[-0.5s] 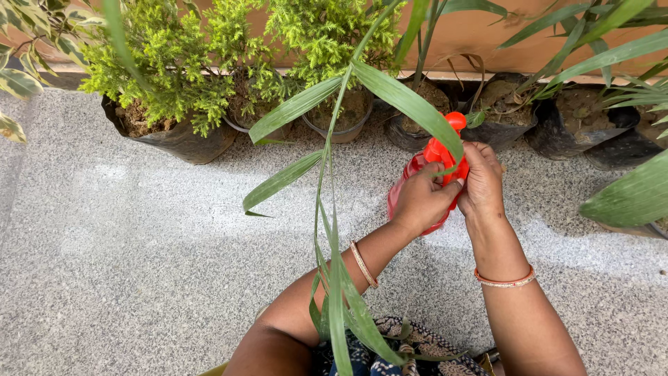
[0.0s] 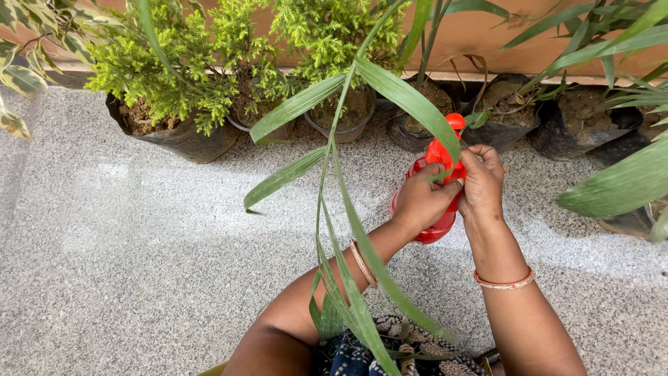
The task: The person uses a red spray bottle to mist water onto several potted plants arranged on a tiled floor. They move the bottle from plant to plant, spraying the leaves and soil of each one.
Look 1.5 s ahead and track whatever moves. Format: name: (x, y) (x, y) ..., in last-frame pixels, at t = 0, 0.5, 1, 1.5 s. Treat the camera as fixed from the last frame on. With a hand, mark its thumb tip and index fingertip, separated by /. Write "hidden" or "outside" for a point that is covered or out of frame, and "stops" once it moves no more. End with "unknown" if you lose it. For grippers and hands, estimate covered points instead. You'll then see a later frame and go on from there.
red spray bottle: (437, 180) (430, 178) (386, 165) (361, 164)
left hand: (458, 184)/(447, 171) (450, 166)/(444, 186) (383, 150)/(383, 168) (356, 138)/(363, 132)
right hand: (461, 147)/(472, 147) (456, 149)/(459, 148) (396, 147)/(395, 129) (369, 161)/(366, 134)

